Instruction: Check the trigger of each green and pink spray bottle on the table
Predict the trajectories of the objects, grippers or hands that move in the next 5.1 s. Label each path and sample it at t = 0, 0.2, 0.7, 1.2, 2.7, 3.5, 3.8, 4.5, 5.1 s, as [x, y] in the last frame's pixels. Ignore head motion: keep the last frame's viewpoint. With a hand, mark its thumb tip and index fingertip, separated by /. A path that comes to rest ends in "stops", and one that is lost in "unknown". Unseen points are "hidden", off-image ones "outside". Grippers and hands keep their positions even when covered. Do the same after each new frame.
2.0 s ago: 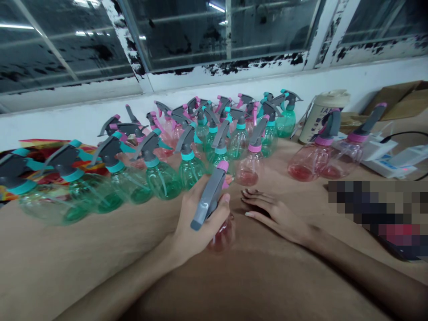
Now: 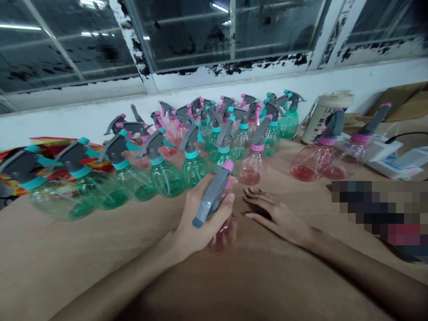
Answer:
pink spray bottle with grey trigger head: [220, 216] [220, 216] [219, 217] [220, 217] [288, 165] [280, 156] stops
pink spray bottle with grey trigger head: [316, 155] [316, 155] [316, 155] [316, 155] [316, 155] [316, 155] [316, 155] [319, 155] [310, 201]
left hand: [231, 195]/[227, 195] [231, 195]/[229, 193] [231, 191]/[231, 192] [234, 191]/[233, 187] [235, 238]/[236, 219] [232, 237]/[237, 216] [232, 237]/[235, 216] [230, 235]/[234, 216] [251, 229]/[253, 208]
right hand: [250, 217]/[243, 199] [250, 217]/[242, 200] [249, 217]/[242, 200] [246, 239]/[238, 201] [295, 170]/[302, 155] [289, 163]/[293, 141] [341, 150]/[343, 142] [322, 153]/[324, 149] [302, 210]/[308, 182]

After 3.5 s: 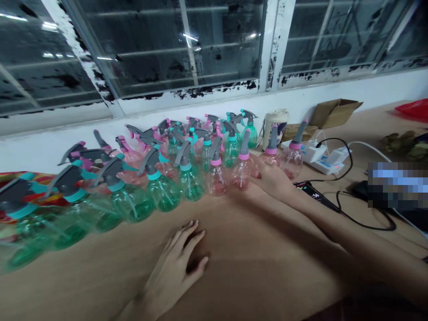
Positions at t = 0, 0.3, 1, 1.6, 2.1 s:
pink spray bottle with grey trigger head: [270, 158] [270, 158] [269, 165] [257, 209] [188, 261]
left hand: [201, 256]/[204, 232] [201, 256]/[204, 232] [200, 254]/[203, 233] [211, 244]/[212, 223] [213, 249]/[206, 213]
right hand: [247, 175]/[248, 156] [278, 161]/[281, 153] [271, 163]/[274, 159] [250, 218]/[257, 191] [171, 289]/[193, 251]

